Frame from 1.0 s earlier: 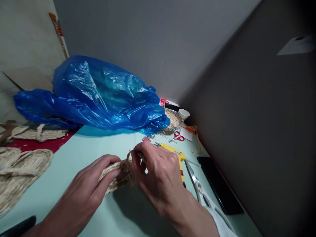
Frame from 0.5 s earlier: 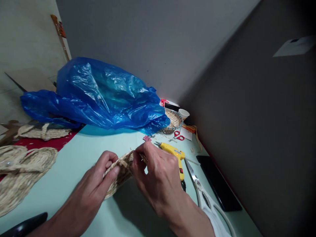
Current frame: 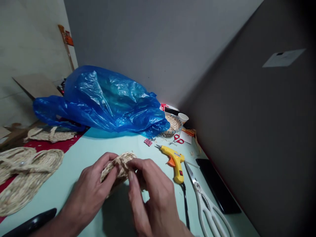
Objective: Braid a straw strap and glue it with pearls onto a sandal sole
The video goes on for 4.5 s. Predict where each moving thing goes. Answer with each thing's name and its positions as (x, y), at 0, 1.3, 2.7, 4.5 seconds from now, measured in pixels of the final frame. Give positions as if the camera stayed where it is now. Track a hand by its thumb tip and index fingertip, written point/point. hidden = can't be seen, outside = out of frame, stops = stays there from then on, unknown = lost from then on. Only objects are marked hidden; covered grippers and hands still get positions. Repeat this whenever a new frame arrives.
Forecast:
braided straw strap: (125, 168) (119, 171) (119, 175) (129, 181)
left hand: (118, 164)/(117, 161) (119, 156)/(115, 155) (119, 163)/(117, 159) unknown
right hand: (132, 175)/(124, 169) (130, 182)/(119, 182) (126, 184)/(118, 183) (136, 191)/(130, 199)

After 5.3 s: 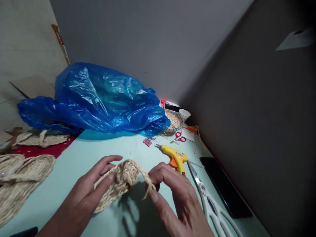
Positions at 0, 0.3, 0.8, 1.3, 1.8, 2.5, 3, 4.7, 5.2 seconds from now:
woven straw sandal sole: (116, 185) (116, 190) (116, 192) (109, 184) (105, 185) (109, 180) (116, 182) hidden (113, 221)
braided straw strap: (142, 173) (135, 180) (131, 181) (121, 184) (114, 182) (117, 181) (122, 180) hidden (133, 218)
left hand: (113, 169)/(116, 159) (114, 171)/(119, 163) (119, 176)/(120, 173) (109, 165)/(113, 163) (103, 168)/(106, 161) (107, 170)/(120, 161) (111, 177)/(124, 164) unknown
right hand: (150, 187)/(154, 197) (146, 188)/(149, 197) (142, 196)/(139, 200) (129, 202)/(131, 207) (127, 198)/(127, 204) (133, 199)/(129, 189) (130, 191)/(127, 180) (154, 183)/(150, 171) (133, 195)/(125, 181)

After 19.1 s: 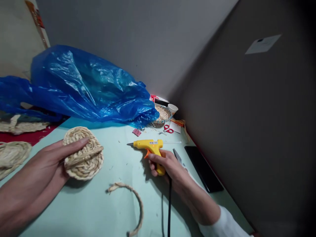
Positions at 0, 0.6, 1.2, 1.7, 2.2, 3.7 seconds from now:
woven straw sandal sole: (83, 153) (91, 162) (100, 180) (103, 181) (103, 180) (101, 176)
braided straw strap: (138, 199) (126, 188) (140, 148) (140, 159) (140, 171) (111, 191)
left hand: (95, 144)/(95, 136) (102, 158)/(101, 141) (114, 175)/(109, 150) (117, 171)/(112, 151) (119, 175)/(112, 152) (119, 174)/(112, 154)
right hand: (148, 154)/(151, 160) (139, 198)/(139, 204) (122, 158)/(138, 143) (126, 161)/(135, 144) (126, 164)/(134, 147) (117, 191)/(118, 191)

